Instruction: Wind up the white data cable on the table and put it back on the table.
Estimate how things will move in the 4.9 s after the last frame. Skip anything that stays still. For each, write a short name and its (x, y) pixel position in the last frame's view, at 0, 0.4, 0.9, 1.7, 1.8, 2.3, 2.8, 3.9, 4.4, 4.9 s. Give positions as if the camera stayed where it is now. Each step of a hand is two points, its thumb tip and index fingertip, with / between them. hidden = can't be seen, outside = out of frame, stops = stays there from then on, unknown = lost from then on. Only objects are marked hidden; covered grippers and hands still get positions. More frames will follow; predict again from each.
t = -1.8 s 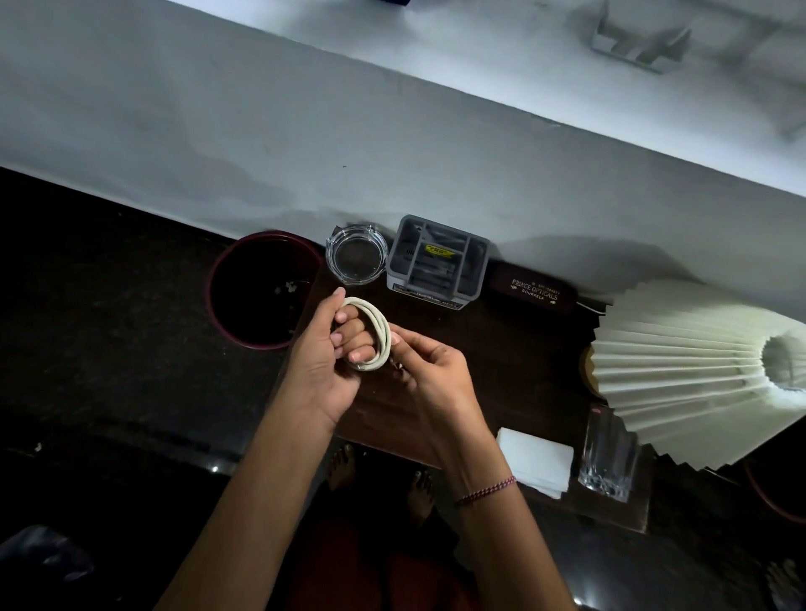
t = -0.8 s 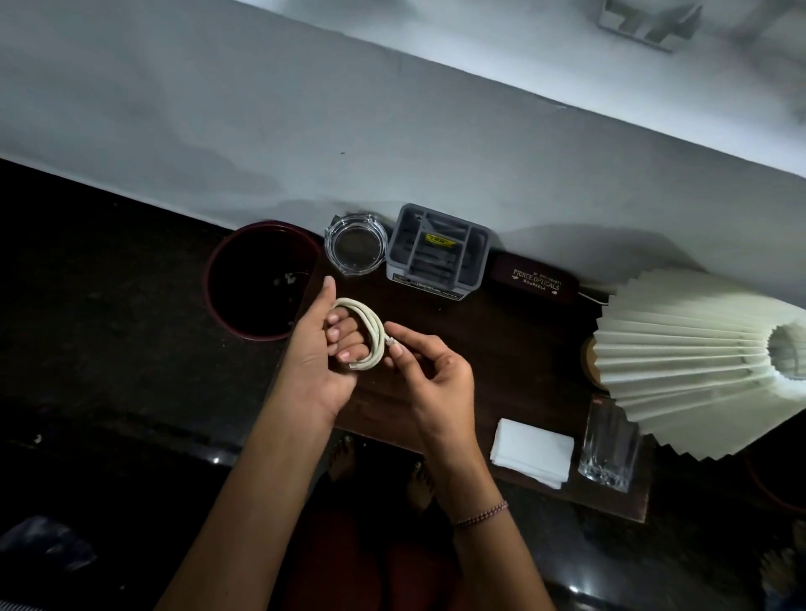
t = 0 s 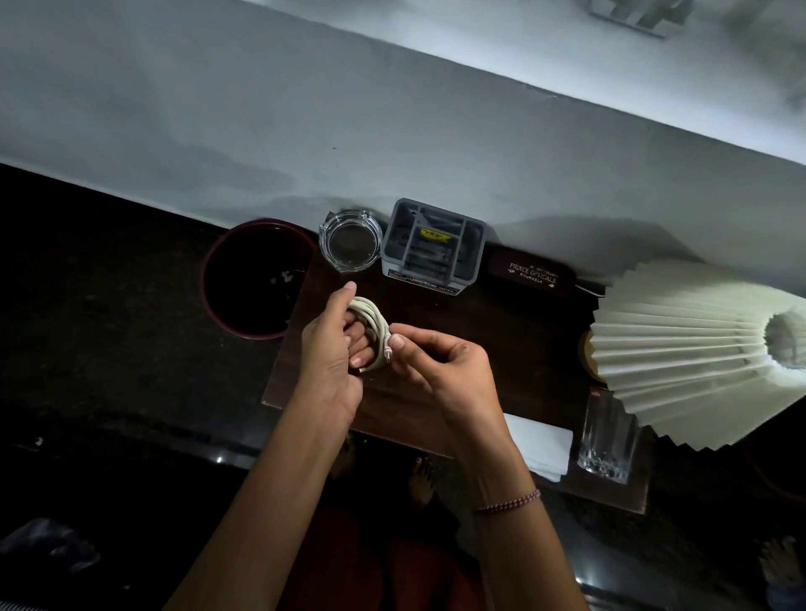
white data cable: (373, 333) (378, 339) (378, 318) (406, 336) (392, 332) (410, 334) (402, 347) (463, 352) (485, 341) (511, 342)
left hand: (352, 283)/(347, 326) (369, 290)/(354, 325) (409, 309)/(380, 336) (412, 324)/(400, 350) (397, 319)/(398, 342) (401, 318)/(408, 337) (385, 327)/(397, 347) (425, 327)/(430, 327) (437, 315)/(456, 335) (459, 347)/(455, 336)
right hand: (385, 339)/(386, 332) (382, 349)/(375, 341) (384, 343)/(386, 341) (391, 336)/(397, 352) (381, 346)/(386, 351) (397, 341)/(407, 338) (401, 350)/(409, 346) (461, 349)/(456, 332) (473, 337)/(463, 328) (504, 343)/(499, 330)

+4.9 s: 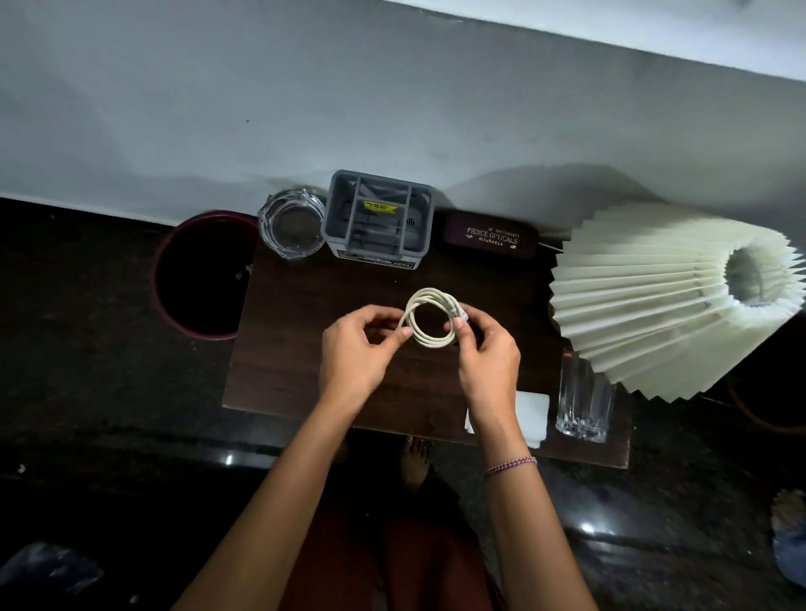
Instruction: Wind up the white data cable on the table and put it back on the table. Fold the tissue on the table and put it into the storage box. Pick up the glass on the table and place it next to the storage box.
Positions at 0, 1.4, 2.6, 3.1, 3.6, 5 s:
white data cable: (432, 317) (475, 274) stops
white folded tissue: (524, 418) (524, 418) (485, 392) (467, 233) (444, 207) (424, 213)
left hand: (411, 325)/(406, 314) (443, 281)/(446, 275) (437, 396)/(446, 384) (440, 308)/(442, 242) (428, 255)/(423, 215) (453, 313)/(460, 293)
right hand: (459, 315)/(454, 302) (501, 282)/(509, 271) (483, 399)/(524, 393) (473, 240)/(488, 239) (454, 216)/(470, 207) (496, 330)/(486, 315)

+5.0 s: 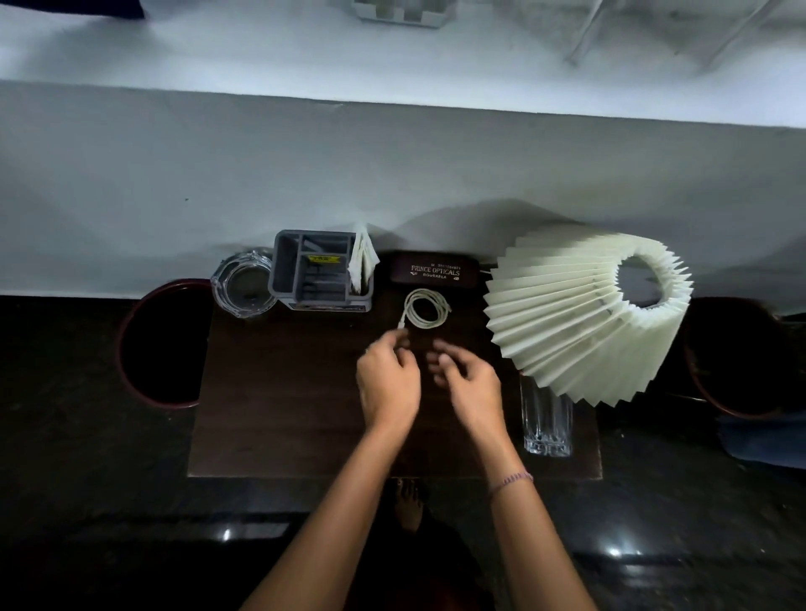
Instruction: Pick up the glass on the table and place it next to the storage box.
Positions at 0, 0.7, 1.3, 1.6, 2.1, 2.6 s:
clear drinking glass: (547, 417) (549, 422) (395, 414) (224, 317) (215, 258) (219, 264)
left hand: (400, 348)/(405, 328) (527, 414)/(525, 398) (390, 404)/(374, 376) (213, 341)/(196, 291) (216, 286)/(194, 249) (208, 286)/(200, 243)
right hand: (443, 359)/(433, 346) (543, 412)/(556, 402) (382, 442)/(403, 400) (223, 343)/(244, 307) (234, 247)/(251, 266) (237, 261)/(250, 260)

